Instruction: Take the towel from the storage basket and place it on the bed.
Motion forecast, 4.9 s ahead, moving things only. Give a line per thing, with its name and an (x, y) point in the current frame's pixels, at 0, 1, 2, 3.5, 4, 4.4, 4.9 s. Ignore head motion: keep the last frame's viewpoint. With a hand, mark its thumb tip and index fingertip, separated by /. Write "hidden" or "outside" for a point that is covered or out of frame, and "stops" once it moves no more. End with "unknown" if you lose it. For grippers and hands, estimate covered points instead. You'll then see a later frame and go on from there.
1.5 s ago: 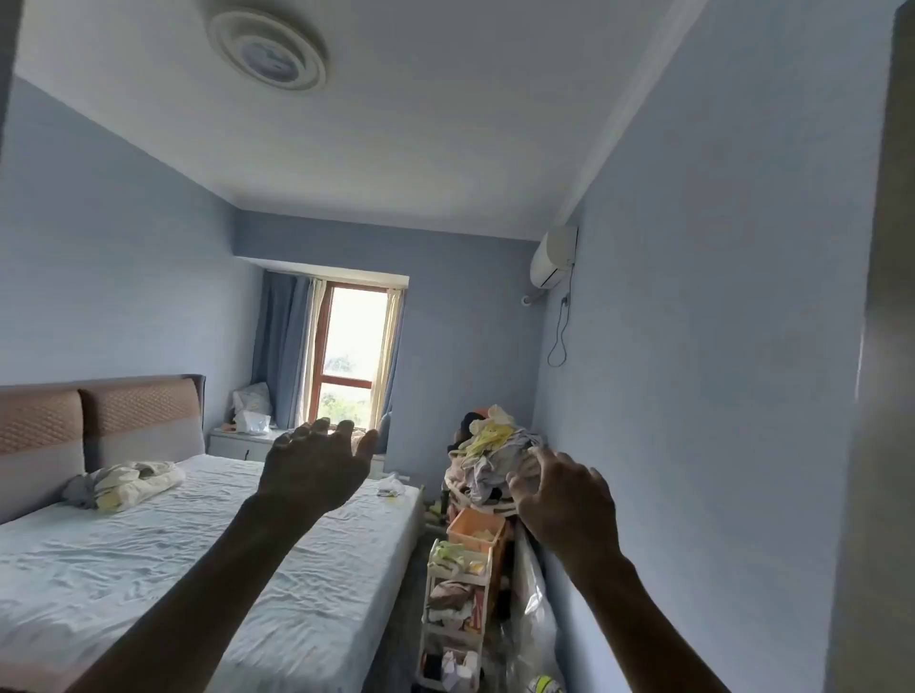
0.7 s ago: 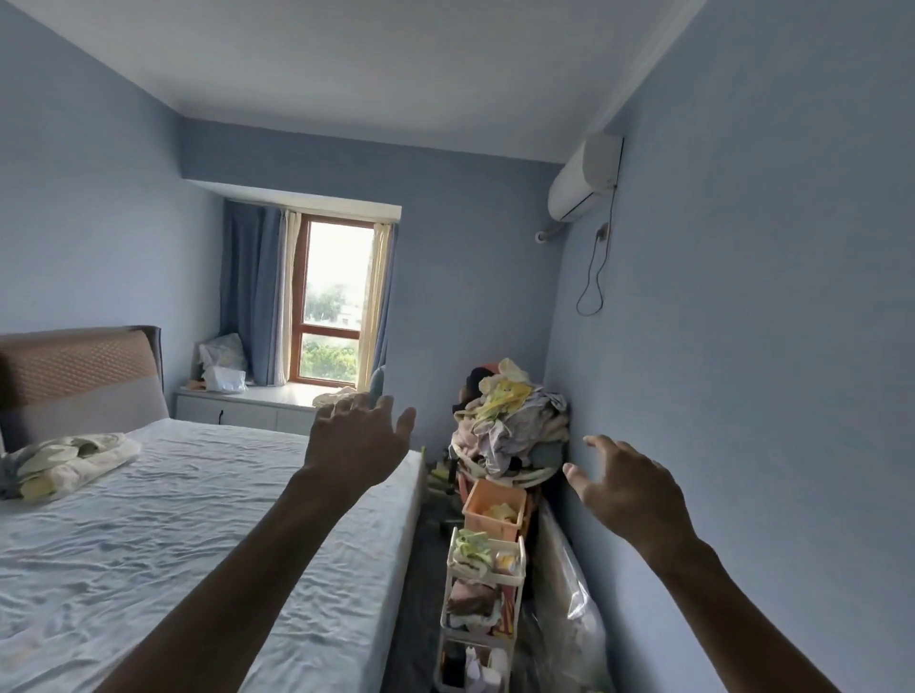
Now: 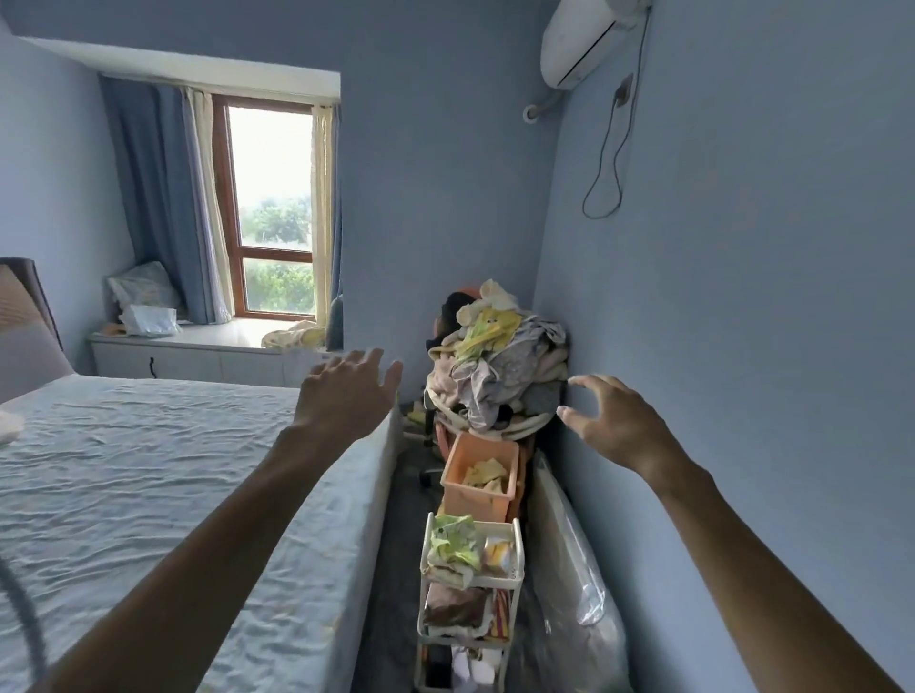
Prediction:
green and yellow cartoon towel: (455, 542) (455, 542) (468, 537) (167, 476) outside outside outside
left hand: (399, 361)/(381, 353) (446, 506)/(447, 499) (451, 542)/(453, 532) (126, 493)/(118, 471) outside outside outside
right hand: (558, 407)/(568, 376) (487, 500)/(485, 496) (481, 548)/(477, 534) (190, 472)/(168, 455) outside outside outside

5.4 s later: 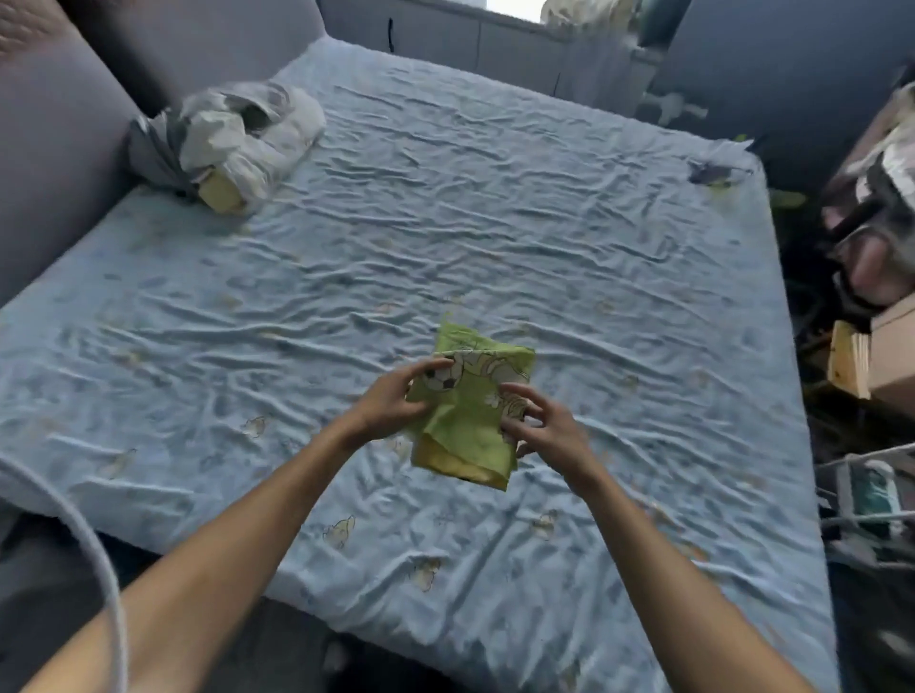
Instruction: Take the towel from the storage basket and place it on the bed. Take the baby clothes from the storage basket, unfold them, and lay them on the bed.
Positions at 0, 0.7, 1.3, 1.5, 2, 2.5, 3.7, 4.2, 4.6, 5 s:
green and yellow cartoon towel: (472, 406) (429, 454) stops
left hand: (430, 406)/(448, 363) (409, 461)/(415, 434) (706, 1)/outside unknown
right hand: (501, 423)/(498, 390) (443, 468)/(448, 450) (832, 24)/outside unknown

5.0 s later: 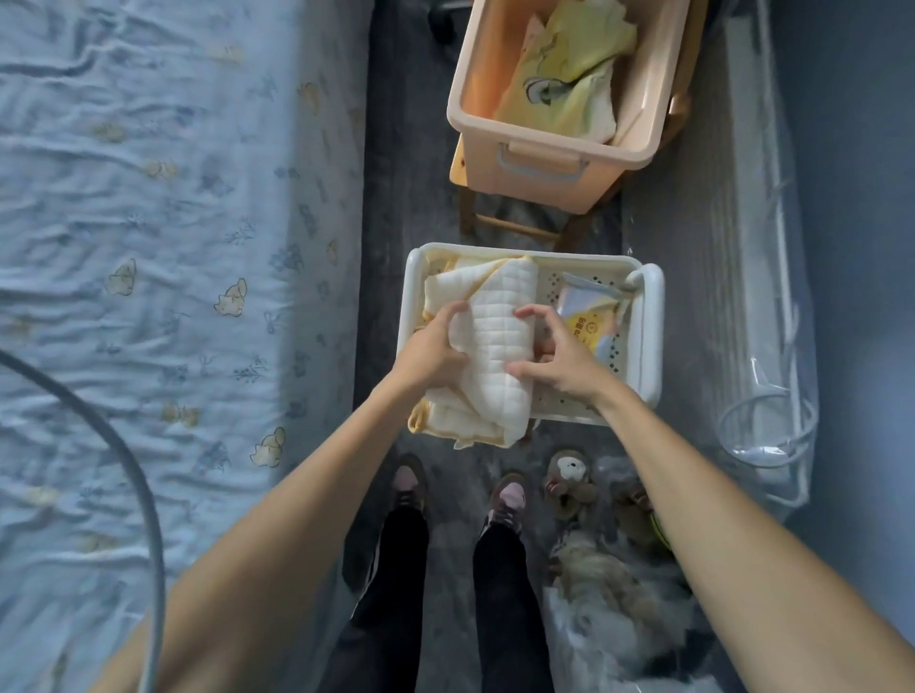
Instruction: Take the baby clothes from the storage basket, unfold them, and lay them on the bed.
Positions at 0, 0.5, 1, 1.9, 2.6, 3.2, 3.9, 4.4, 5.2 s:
white quilted baby bodysuit with yellow trim: (479, 350) (531, 236) hidden hidden hidden hidden outside outside outside
left hand: (463, 355)/(466, 300) (497, 251)/(500, 132) unknown
right hand: (504, 367)/(513, 316) (615, 261)/(623, 137) unknown

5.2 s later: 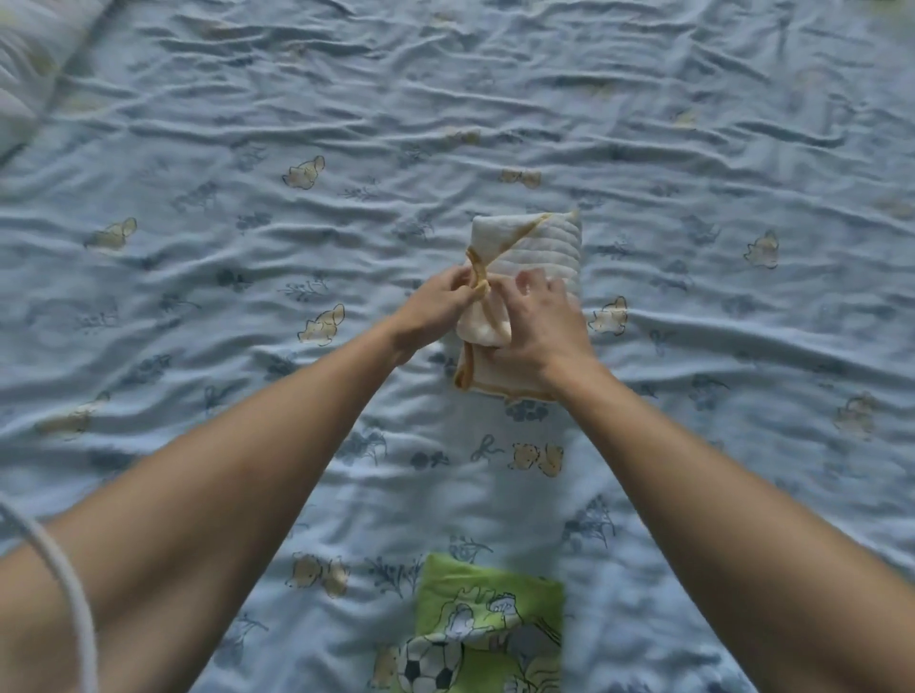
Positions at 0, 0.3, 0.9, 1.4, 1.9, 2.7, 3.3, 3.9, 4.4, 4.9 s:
white quilted baby bodysuit with yellow trim: (520, 297) (557, 303) (572, 312) (595, 312) (585, 313) (588, 320) (529, 312) (556, 336) (558, 333) (566, 332)
left hand: (482, 285)/(496, 276) (492, 307)/(485, 285) (499, 307)/(497, 312) (542, 259)/(543, 269) (503, 320)/(508, 304) (500, 312)/(533, 254) (445, 298)/(449, 251) (455, 298)/(450, 298) (465, 226)/(458, 201) (537, 364)/(525, 305)
right hand: (483, 340)/(494, 283) (651, 293)/(656, 281) (622, 351)/(638, 301) (787, 197)/(775, 198) (643, 298)/(656, 280) (647, 452)/(683, 409) (667, 402)/(655, 367) (706, 277)/(736, 242) (709, 288)/(708, 270) (712, 314)/(728, 300)

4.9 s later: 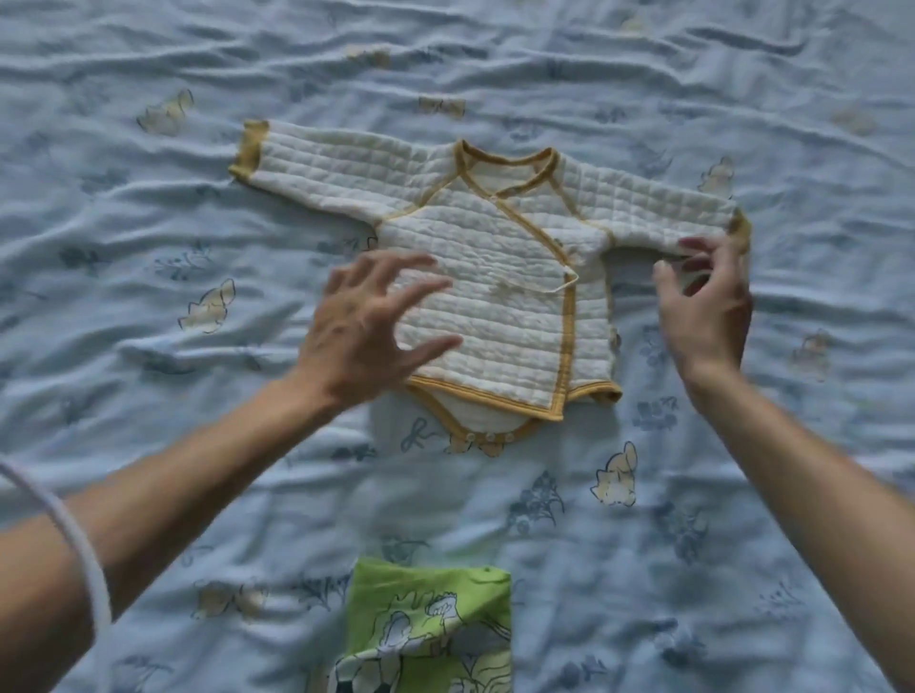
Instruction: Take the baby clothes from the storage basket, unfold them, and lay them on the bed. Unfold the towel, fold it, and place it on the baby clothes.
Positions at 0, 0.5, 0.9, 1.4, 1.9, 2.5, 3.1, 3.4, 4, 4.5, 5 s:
green and yellow cartoon towel: (429, 634) (429, 634) (429, 634) (429, 634) (429, 634) (429, 634) (429, 634) outside (486, 554) (490, 524) (506, 539)
white quilted baby bodysuit with yellow trim: (493, 293) (493, 280) (460, 276) (470, 267) (504, 276) (497, 272) (502, 322) (497, 301) stops
left hand: (460, 335)/(444, 264) (381, 280)/(371, 282) (234, 332)/(211, 332) (400, 376)/(383, 324) (287, 311)/(346, 300) (439, 367)/(422, 305) (408, 487)/(421, 470) (392, 619)/(390, 574) (429, 472)/(439, 419) (412, 548)/(396, 446) (424, 578)/(420, 486)
right hand: (659, 259)/(676, 241) (365, 249)/(366, 249) (400, 394)/(409, 300) (635, 300)/(629, 307) (735, 342)/(751, 323) (572, 374)/(583, 323) (556, 503)/(544, 487) (474, 666)/(475, 587) (548, 482)/(554, 468) (448, 558)/(399, 496) (501, 555)/(497, 540)

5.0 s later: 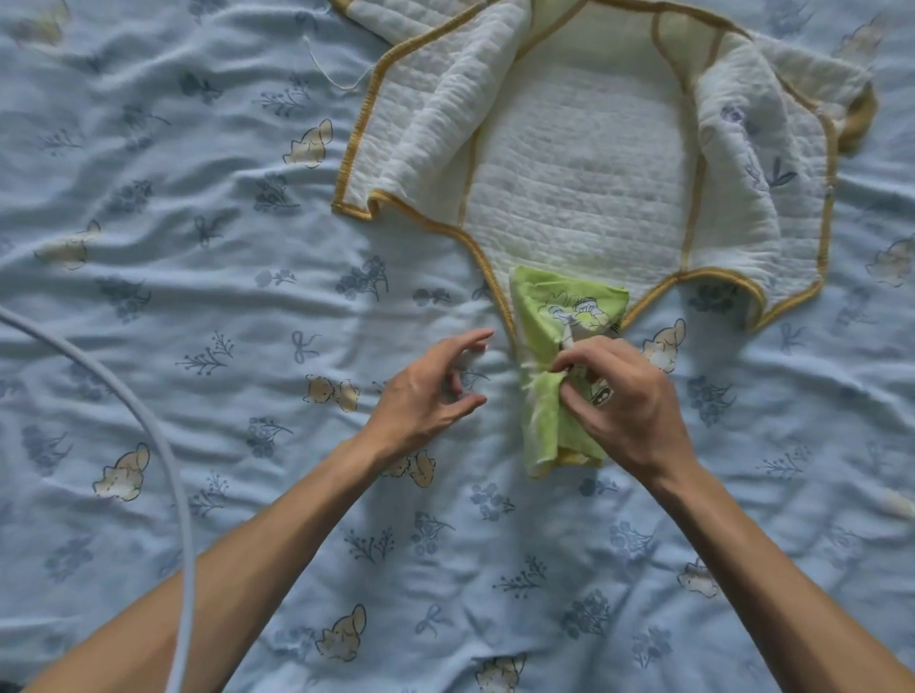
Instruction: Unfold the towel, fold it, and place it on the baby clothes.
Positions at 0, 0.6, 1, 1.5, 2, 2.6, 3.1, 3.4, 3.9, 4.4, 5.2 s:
green and yellow cartoon towel: (563, 366) (567, 372) (570, 372) (517, 375) (474, 363) (463, 364) (339, 367) (353, 367) (348, 368) (339, 362) (338, 372)
left hand: (483, 399)/(489, 326) (475, 379)/(485, 330) (514, 361)/(492, 308) (369, 314)/(386, 316) (381, 330)/(362, 298) (434, 346)/(423, 316) unknown
right hand: (556, 379)/(553, 369) (566, 398)/(606, 339) (591, 372)/(613, 356) (369, 372)/(373, 343) (473, 373)/(489, 334) (470, 388)/(468, 344) (556, 382)/(587, 347) (555, 373)/(581, 361) (580, 305)/(603, 289) (529, 339)/(552, 338) (573, 342)/(566, 325)

